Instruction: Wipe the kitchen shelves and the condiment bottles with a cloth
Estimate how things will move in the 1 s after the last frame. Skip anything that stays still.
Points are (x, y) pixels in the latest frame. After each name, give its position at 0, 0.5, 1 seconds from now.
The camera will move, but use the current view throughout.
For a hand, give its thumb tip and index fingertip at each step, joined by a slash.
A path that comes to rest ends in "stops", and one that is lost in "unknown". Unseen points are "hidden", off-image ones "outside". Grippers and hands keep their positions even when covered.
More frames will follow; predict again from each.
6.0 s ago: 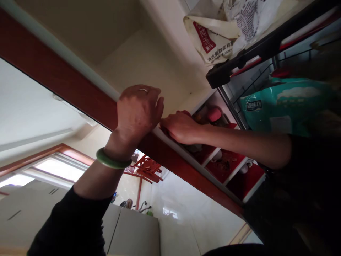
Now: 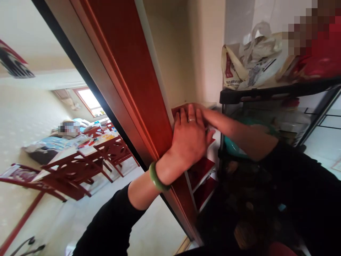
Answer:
left hand: (213, 131)/(199, 112) (200, 116)/(193, 118) (206, 130)/(207, 112)

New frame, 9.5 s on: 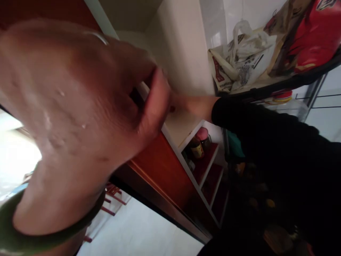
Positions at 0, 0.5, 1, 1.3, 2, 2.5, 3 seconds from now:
red cloth: hidden hidden (176, 92) (201, 75) (161, 17) (179, 13) (149, 25)

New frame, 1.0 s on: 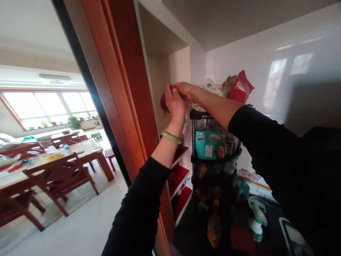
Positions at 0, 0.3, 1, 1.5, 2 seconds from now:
red cloth: (167, 102) (185, 98) (170, 61) (180, 64) (162, 61)
right hand: (170, 87)/(171, 98) (181, 91)/(181, 93) (191, 82)/(184, 74) (193, 73)/(187, 60) (186, 77)/(181, 63)

